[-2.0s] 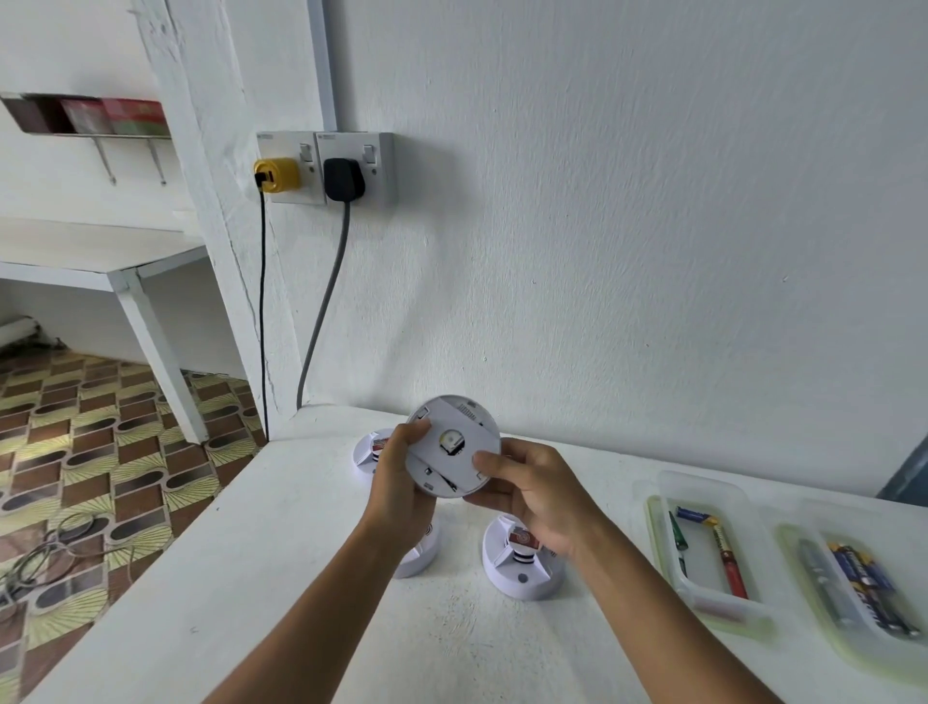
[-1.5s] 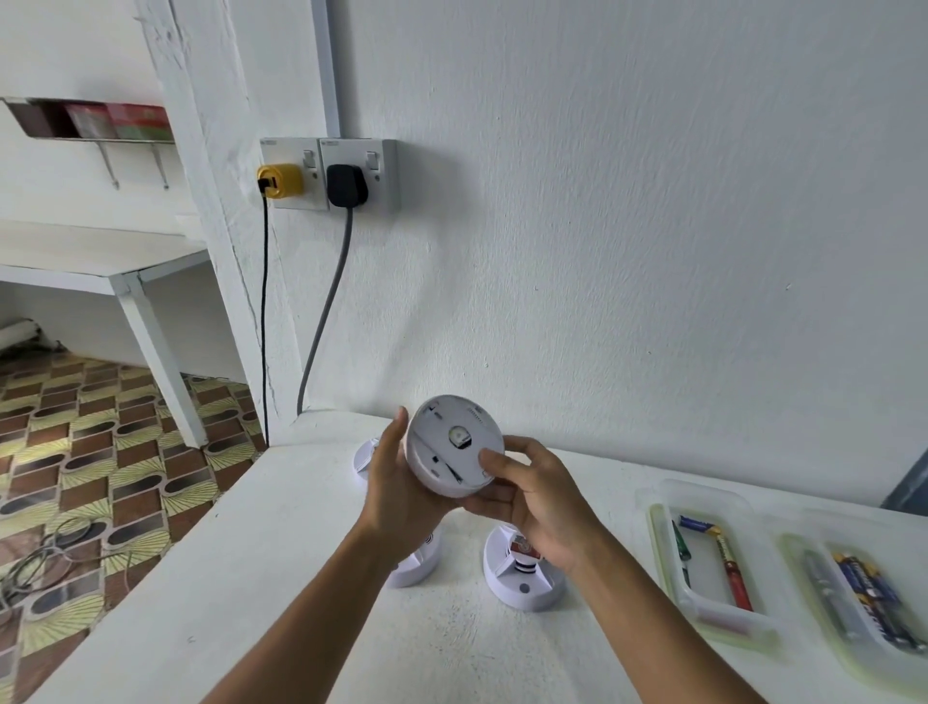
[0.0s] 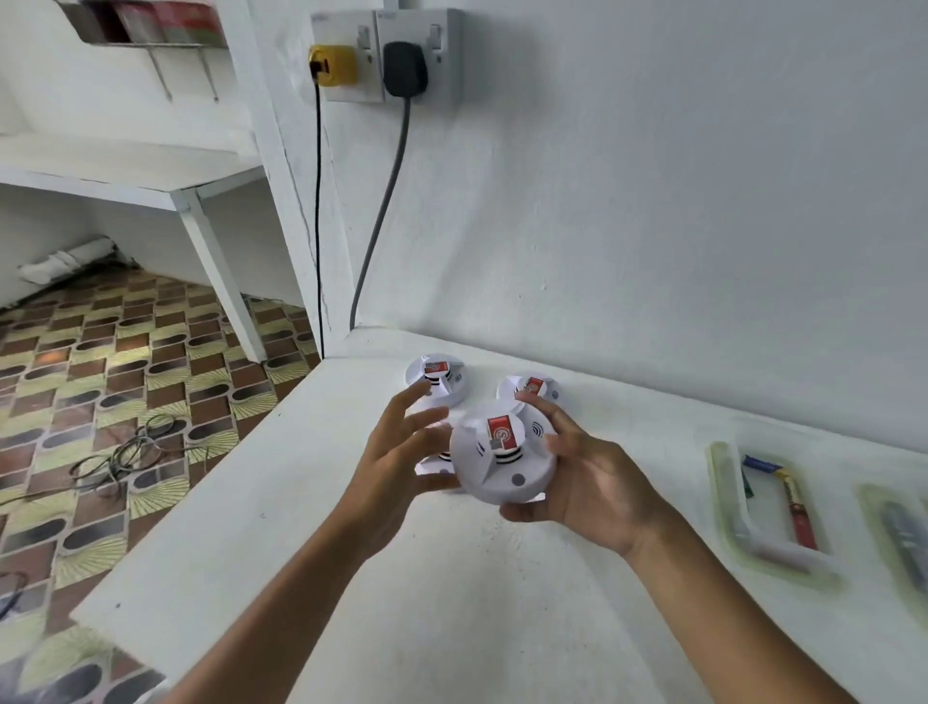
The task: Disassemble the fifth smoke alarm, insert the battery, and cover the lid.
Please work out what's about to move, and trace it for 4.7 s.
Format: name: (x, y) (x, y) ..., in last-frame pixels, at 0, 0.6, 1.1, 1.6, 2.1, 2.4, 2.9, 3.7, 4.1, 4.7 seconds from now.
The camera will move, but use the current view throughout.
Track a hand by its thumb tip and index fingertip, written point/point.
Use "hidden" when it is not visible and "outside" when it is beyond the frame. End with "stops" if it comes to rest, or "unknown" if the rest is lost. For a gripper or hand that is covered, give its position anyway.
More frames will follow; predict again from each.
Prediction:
white round smoke alarm: (503, 451) (475, 536) stops
left hand: (450, 428)/(443, 382) (441, 545)/(440, 501) (446, 585)/(440, 494) (477, 585)/(437, 493) (478, 588)/(437, 491) stops
right hand: (535, 444)/(504, 396) (472, 580)/(505, 478) (473, 573)/(508, 488) stops

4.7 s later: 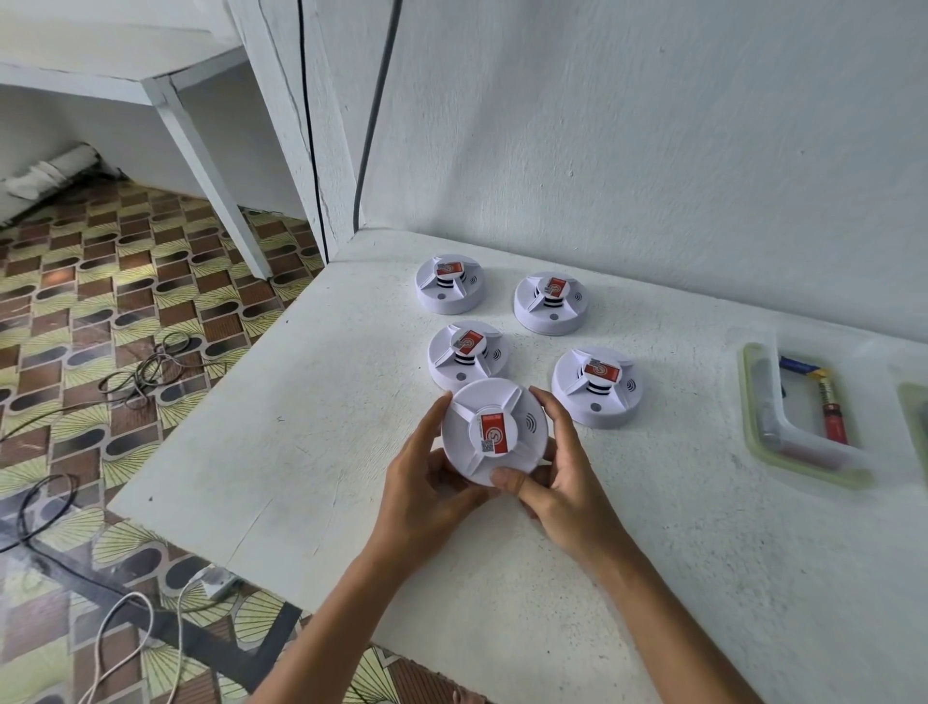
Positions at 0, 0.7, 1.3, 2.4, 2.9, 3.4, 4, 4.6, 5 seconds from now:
right hand: (492, 471)/(524, 389) (494, 470)/(526, 388) (498, 472)/(524, 394) (496, 473)/(522, 394) (486, 497)/(526, 390) stops

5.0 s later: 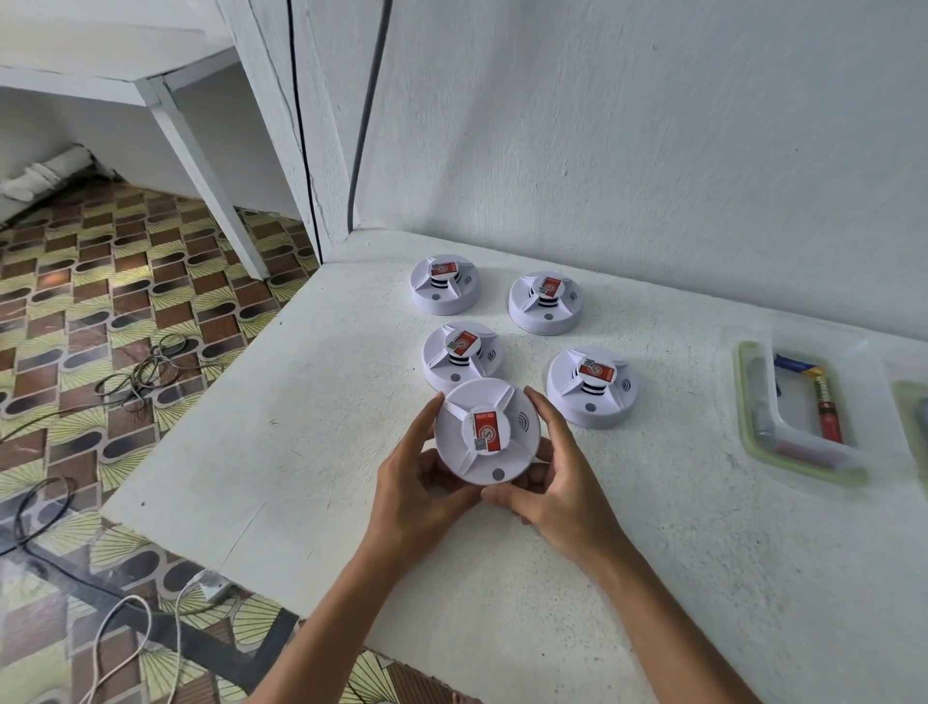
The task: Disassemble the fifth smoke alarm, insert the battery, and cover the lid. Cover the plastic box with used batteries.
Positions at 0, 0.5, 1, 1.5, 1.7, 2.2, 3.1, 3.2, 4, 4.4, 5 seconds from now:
white round smoke alarm: (487, 431) (487, 430) (488, 431) (489, 430) (489, 430) (492, 435) (671, 296) (663, 300) (671, 320) stops
clear plastic box with a few mixed batteries: (809, 404) (809, 404) (809, 404) (809, 404) (809, 404) (809, 404) (809, 404) (809, 404) (814, 399) (831, 405) outside
clear lid with green rim: (799, 415) (799, 415) (799, 415) (799, 415) (799, 415) (799, 415) (799, 415) (799, 415) (799, 415) (809, 419) (821, 336)
left hand: (487, 488)/(449, 396) (487, 489)/(449, 397) (488, 488)/(448, 395) (491, 487)/(453, 395) (496, 487)/(452, 393) (492, 492)/(457, 402) (600, 333)/(623, 253) (569, 323)/(583, 265) (676, 311)/(674, 284) (723, 390)/(728, 372) (739, 282)/(773, 278)
right hand: (482, 493)/(521, 391) (482, 493)/(520, 390) (482, 491)/(521, 389) (488, 491)/(525, 390) (485, 489)/(522, 389) (485, 497)/(521, 399) (637, 313)/(687, 263) (631, 316)/(668, 290) (813, 309)/(818, 287) (886, 420)/(893, 343) outside

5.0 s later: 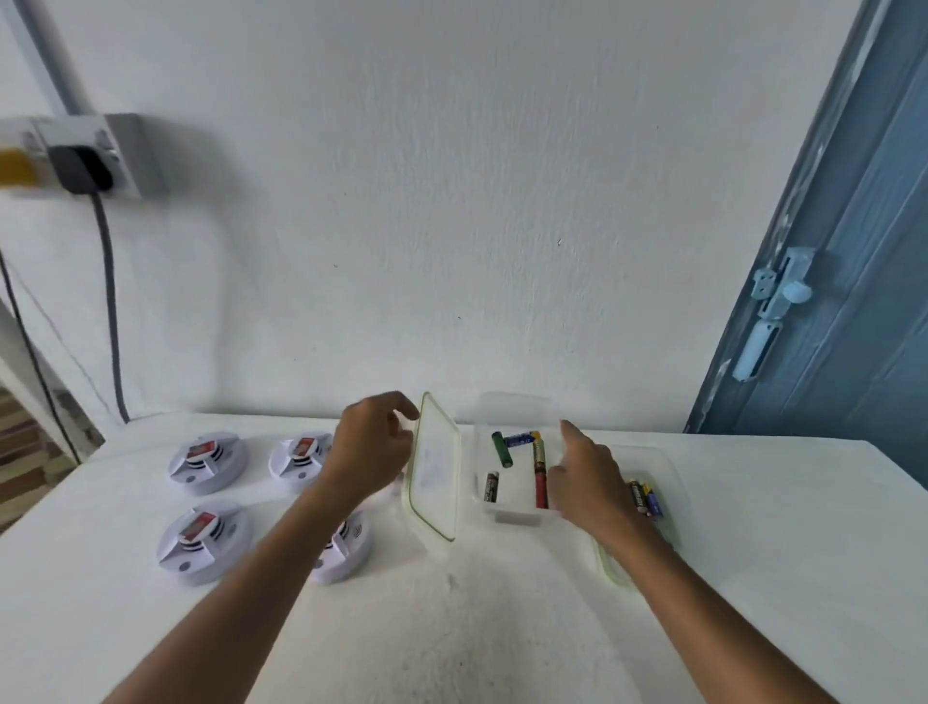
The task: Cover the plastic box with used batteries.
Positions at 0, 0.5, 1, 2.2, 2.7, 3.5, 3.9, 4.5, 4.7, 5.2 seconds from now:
clear plastic box with a few mixed batteries: (513, 464) (484, 519) (484, 519) (493, 507) (495, 504) (490, 520) (489, 514) stops
clear lid with green rim: (434, 467) (405, 415) (437, 416) (493, 488) (495, 490) (490, 507) (489, 501) stops
left hand: (395, 430)/(415, 423) (344, 399)/(354, 389) (442, 387)/(453, 392) (495, 526)/(492, 473) (487, 563)/(497, 502) (472, 567)/(457, 490) (468, 556)/(454, 494) (519, 593)/(489, 489) (497, 578)/(482, 489) (485, 580)/(477, 490)
right hand: (565, 467)/(555, 435) (498, 452)/(515, 422) (420, 487)/(423, 423) (489, 539)/(502, 465) (486, 558)/(495, 482) (505, 558)/(503, 478) (506, 544)/(507, 476) (523, 524)/(516, 504) (499, 570)/(499, 523) (493, 568)/(496, 516)

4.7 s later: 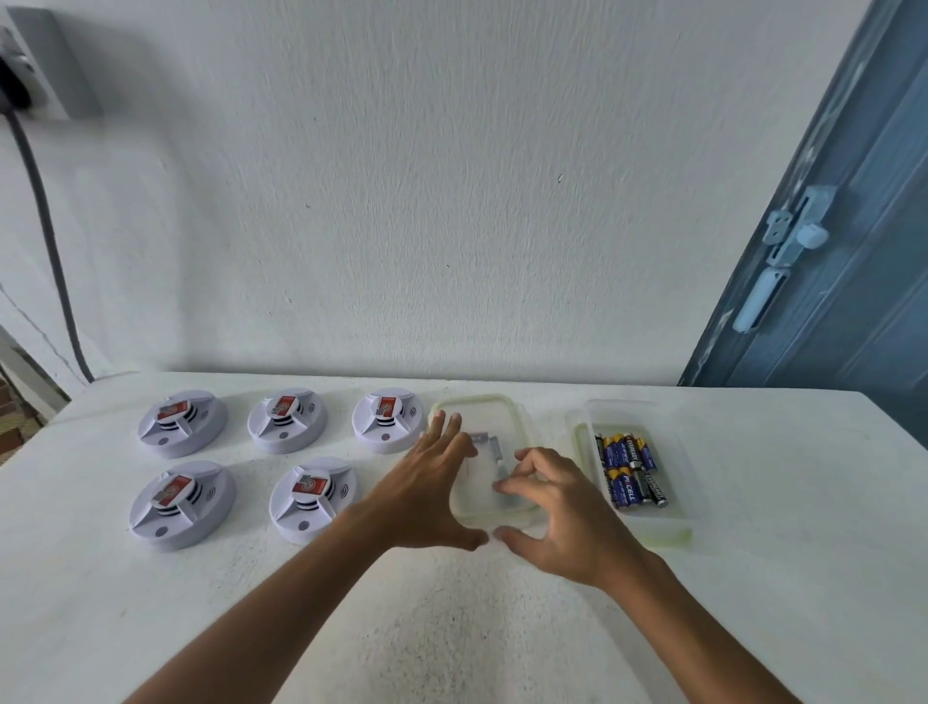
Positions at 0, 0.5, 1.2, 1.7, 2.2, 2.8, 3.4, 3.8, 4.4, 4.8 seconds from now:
clear plastic box with many blue batteries: (631, 466) (631, 466) (631, 466) (631, 466) (631, 466) (631, 466) (631, 466) (631, 466) (629, 471) (699, 464)
left hand: (490, 535)/(475, 447) (478, 538)/(470, 448) (448, 511)/(483, 470) (470, 540)/(452, 426) (462, 525)/(465, 448) (444, 493)/(449, 442) (478, 526)/(476, 449) (467, 512)/(469, 438) (590, 474)/(602, 431) (598, 471)/(579, 432)
right hand: (493, 530)/(492, 482) (486, 526)/(489, 474) (482, 493)/(489, 458) (492, 536)/(494, 445) (499, 524)/(490, 445) (472, 508)/(493, 435) (476, 519)/(501, 441) (467, 512)/(503, 440) (656, 463)/(680, 461) (732, 461)/(766, 474)

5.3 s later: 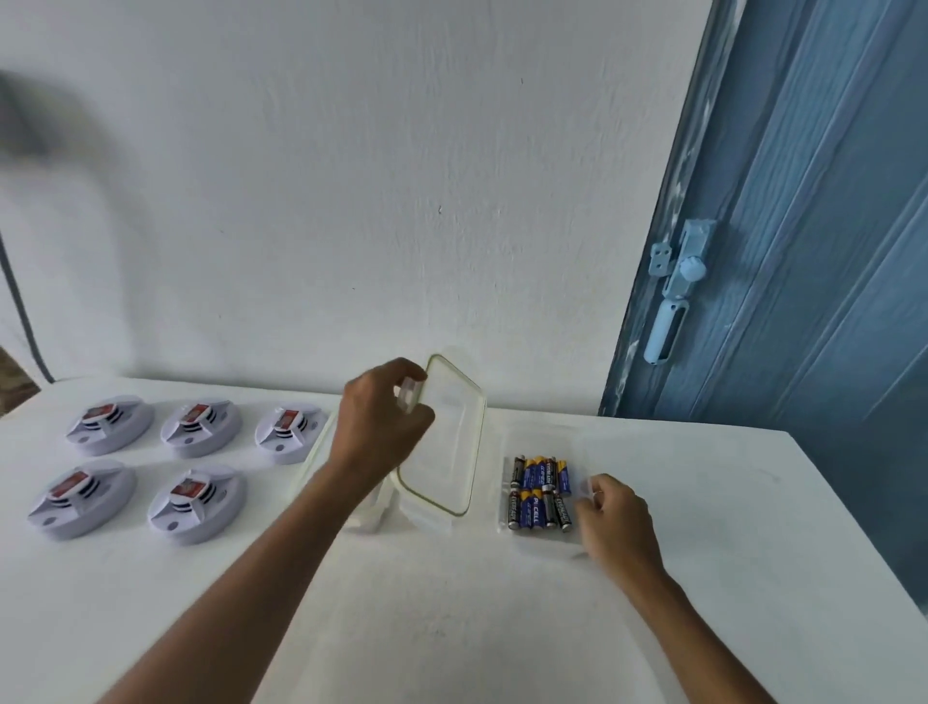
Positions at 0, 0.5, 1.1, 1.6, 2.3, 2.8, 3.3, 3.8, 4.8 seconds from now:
clear plastic box with many blue batteries: (539, 491) (505, 494) (505, 494) (505, 494) (507, 489) (508, 481) (507, 493) (502, 492) (490, 489)
clear lid with green rim: (441, 434) (475, 416) (515, 446) (511, 475) (512, 479) (512, 469) (510, 481) (506, 479) (497, 476)
left hand: (421, 409)/(426, 378) (433, 407)/(436, 391) (475, 441)/(474, 428) (479, 476)/(445, 435) (508, 554)/(515, 499) (493, 497)/(487, 464) (487, 551)/(476, 478) (484, 536)/(470, 485) (496, 553)/(495, 461)
right hand: (582, 498)/(594, 513) (509, 431)/(498, 417) (551, 455)/(575, 421) (541, 478)/(564, 444) (508, 547)/(518, 460) (537, 482)/(547, 437) (521, 528)/(536, 477) (522, 518)/(540, 475) (487, 546)/(498, 479)

